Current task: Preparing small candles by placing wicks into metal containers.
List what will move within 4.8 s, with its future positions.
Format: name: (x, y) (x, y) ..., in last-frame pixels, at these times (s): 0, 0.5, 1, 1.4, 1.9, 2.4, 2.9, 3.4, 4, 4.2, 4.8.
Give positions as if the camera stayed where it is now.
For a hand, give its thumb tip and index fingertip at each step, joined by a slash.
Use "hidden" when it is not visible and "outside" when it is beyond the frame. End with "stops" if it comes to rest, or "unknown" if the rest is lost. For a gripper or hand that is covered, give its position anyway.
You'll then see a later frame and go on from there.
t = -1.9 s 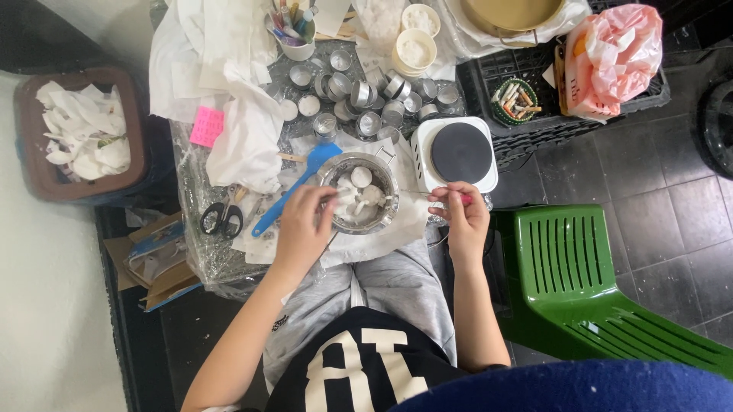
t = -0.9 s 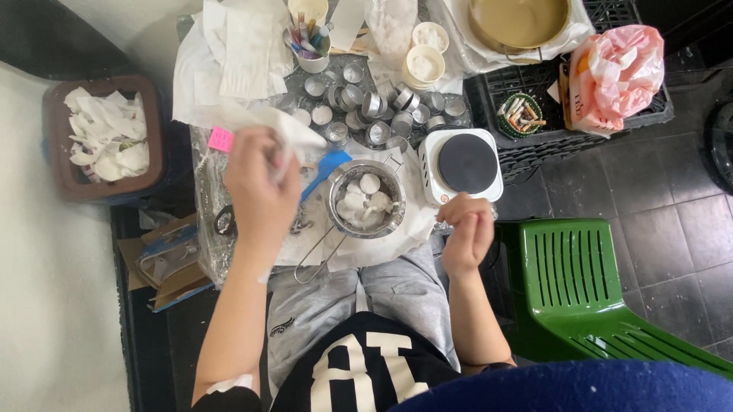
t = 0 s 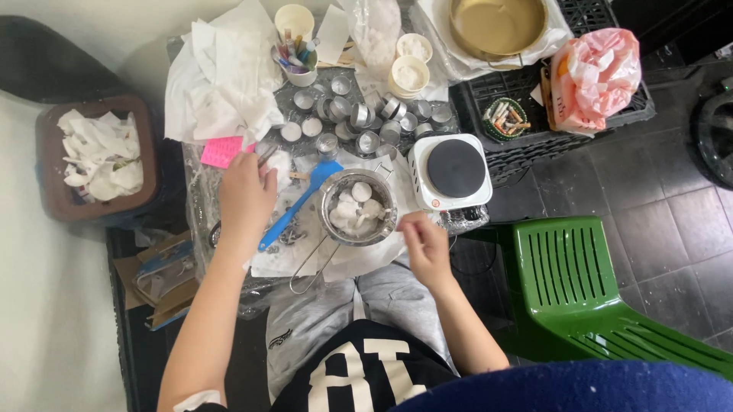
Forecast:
small crumpled white tissue: (278, 167) (378, 200) (492, 166) (455, 163) (454, 171) (499, 211) (480, 214) (459, 208) (465, 209) (459, 205) (503, 171)
pink-handled metal pick: (422, 220) (403, 223) (509, 182) (477, 172) (496, 184) (516, 198) (515, 206) (490, 211) (500, 207) (493, 211) (528, 175)
metal tweezers: (266, 156) (301, 187) (337, 220) (304, 237) (298, 245) (296, 245) (324, 248) (465, 248) (449, 255) (473, 252) (426, 208)
left hand: (273, 174)/(261, 174) (358, 202)/(357, 194) (363, 227)/(345, 232) (327, 242)/(318, 236) (318, 248)/(307, 240) (316, 250)/(305, 243) (340, 250)/(327, 254) (466, 252)/(454, 244) (450, 257)/(440, 255) (466, 252)/(463, 248) (406, 206)/(406, 205)
right hand: (411, 223)/(405, 226) (370, 229)/(381, 201) (504, 170)/(508, 162) (464, 169)/(464, 161) (460, 177)/(457, 173) (507, 204)/(503, 199) (502, 207)/(501, 195) (476, 212)/(475, 201) (485, 206)/(485, 195) (478, 210)/(478, 200) (521, 165)/(528, 157)

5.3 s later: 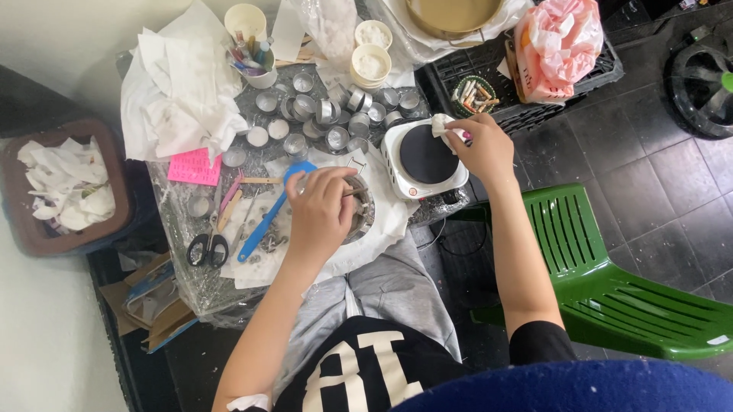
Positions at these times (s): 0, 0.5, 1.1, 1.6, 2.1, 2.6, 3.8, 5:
small crumpled white tissue: (444, 127) (429, 129) (462, 161) (395, 193) (433, 169) (445, 179) (273, 134) hidden
pink-handled metal pick: (466, 136) (448, 136) (485, 164) (416, 208) (464, 186) (479, 194) (302, 129) (457, 177)
metal tweezers: (354, 191) (281, 224) (265, 238) (263, 242) (349, 234) (396, 226) (167, 268) hidden
left hand: (348, 195)/(347, 193) (300, 218)/(290, 226) (281, 232)/(271, 242) (278, 237)/(270, 250) (354, 235)/(348, 224) (373, 221)/(377, 221) (192, 253)/(183, 260) (265, 202)/(257, 207)
right hand: (447, 136)/(450, 126) (429, 135)/(433, 127) (463, 167)/(461, 162) (404, 201)/(405, 195) (443, 173)/(448, 166) (458, 181)/(462, 174) (289, 131)/(291, 120) (453, 179)/(453, 170)

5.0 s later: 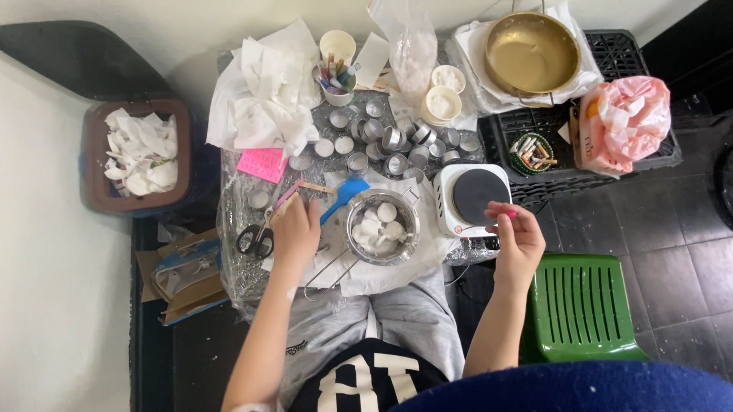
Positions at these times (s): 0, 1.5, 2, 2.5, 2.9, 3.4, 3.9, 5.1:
tealight candle in metal cup: (324, 148) (359, 206) (382, 221) (391, 219) (389, 228) (374, 219) (379, 220) (381, 226)
pink-handled metal pick: (506, 213) (411, 227) (423, 212) (434, 216) (437, 224) (408, 229) (404, 235) (401, 226)
metal tweezers: hidden (337, 190) (350, 208) (306, 208) stops
left hand: (318, 202)/(308, 205) (339, 200)/(362, 198) (361, 224)/(365, 221) (313, 210)/(304, 201) (373, 227)/(388, 220) (379, 236)/(374, 205) (386, 237)/(381, 205) (384, 247)/(379, 210)
right hand: (502, 214)/(504, 205) (416, 229)/(415, 224) (379, 238)/(409, 223) (387, 234)/(417, 227) (388, 241)/(417, 230) (411, 234)/(404, 218) (406, 239)/(399, 232) (405, 228)/(401, 223)

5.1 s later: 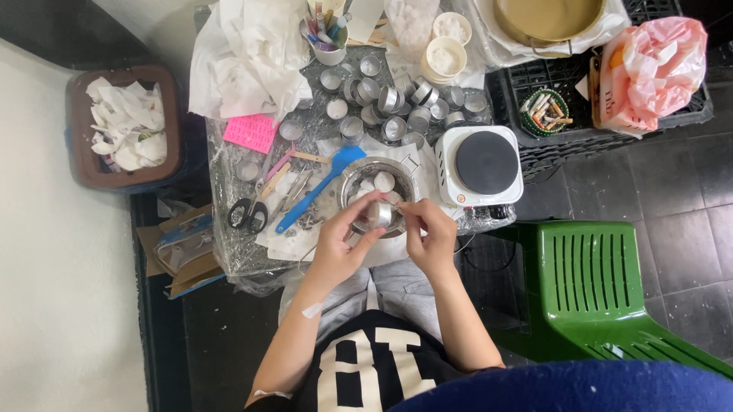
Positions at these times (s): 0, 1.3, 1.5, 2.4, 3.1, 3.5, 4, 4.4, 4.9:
tealight candle in metal cup: (380, 213) (382, 211) (380, 208) (380, 212) (378, 212) (377, 215) (385, 224) (375, 214) (367, 199)
pink-handled metal pick: (404, 209) (405, 215) (401, 220) (401, 224) (404, 221) (402, 220) (405, 215) (405, 218) (425, 203)
left hand: (385, 233)/(379, 194) (384, 227)/(382, 191) (382, 226)/(380, 188) (382, 228)/(378, 198) (384, 232)/(378, 193) (383, 229)/(377, 199) (389, 239)/(385, 208) (380, 230)/(375, 192) (374, 210)/(370, 187)
right hand: (408, 211)/(404, 206) (405, 216)/(403, 214) (399, 223)/(398, 220) (399, 227)/(398, 220) (409, 224)/(403, 217) (406, 224)/(400, 217) (405, 218)/(403, 213) (407, 221)/(404, 217) (423, 204)/(422, 199)

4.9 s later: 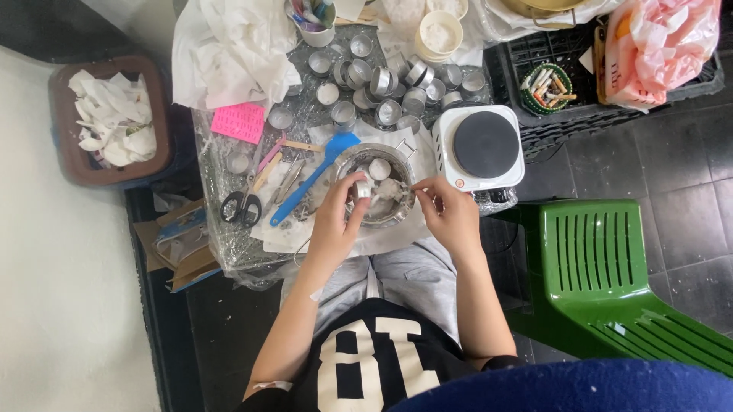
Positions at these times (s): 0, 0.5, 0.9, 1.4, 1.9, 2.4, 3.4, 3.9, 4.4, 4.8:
tealight candle in metal cup: (361, 189) (361, 185) (362, 187) (362, 187) (364, 196) (372, 205) (364, 195) (374, 197) (383, 204) (386, 207)
pink-handled metal pick: (421, 191) (428, 191) (431, 193) (428, 196) (419, 198) (409, 202) (419, 200) (405, 213) (407, 221) (412, 213)
left hand: (368, 200)/(363, 176) (368, 193)/(360, 171) (370, 195)/(363, 172) (370, 195)/(363, 171) (370, 199)/(375, 184) (401, 202)/(395, 200) (365, 190)/(372, 169) (361, 196)/(377, 181) (389, 226)/(384, 184) (389, 228)/(389, 185)
right hand: (419, 192)/(418, 187) (430, 195)/(428, 190) (432, 197)/(431, 192) (429, 201)/(429, 196) (420, 203)/(419, 196) (412, 208)/(409, 209) (419, 204)/(420, 198) (407, 217)/(409, 212) (409, 223)/(410, 219) (413, 215)/(415, 212)

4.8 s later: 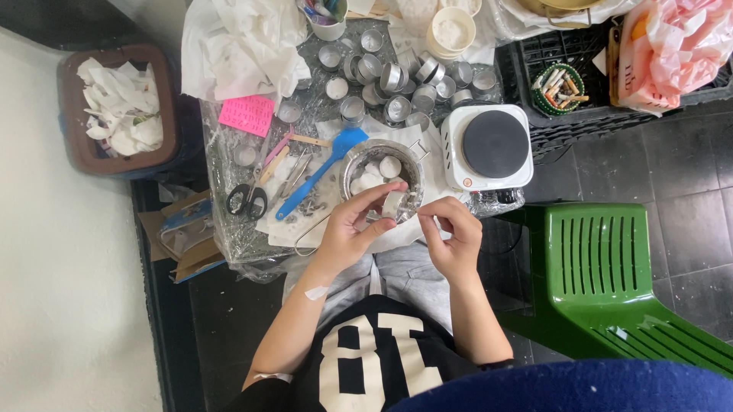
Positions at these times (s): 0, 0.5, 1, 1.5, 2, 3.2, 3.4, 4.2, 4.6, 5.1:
tealight candle in metal cup: (393, 205) (383, 199) (391, 212) (382, 203) (381, 201) (376, 208) (375, 209) (377, 192) (378, 194) (378, 199)
pink-handled metal pick: (419, 212) (415, 216) (421, 204) (421, 208) (418, 219) (401, 222) (400, 223) (412, 211) stops
left hand: (396, 226)/(397, 183) (387, 219)/(381, 180) (391, 228)/(385, 187) (376, 220)/(379, 178) (375, 219)/(380, 188) (384, 226)/(366, 202) (384, 226)/(364, 201) (388, 213)/(367, 175) (389, 212)/(378, 177) (389, 216)/(377, 182)
right hand: (420, 214)/(423, 211) (417, 216)/(419, 212) (423, 206)/(425, 202) (423, 210)/(425, 206) (420, 219)/(422, 216) (404, 224)/(407, 221) (401, 223)/(405, 221) (419, 213)/(421, 211) stops

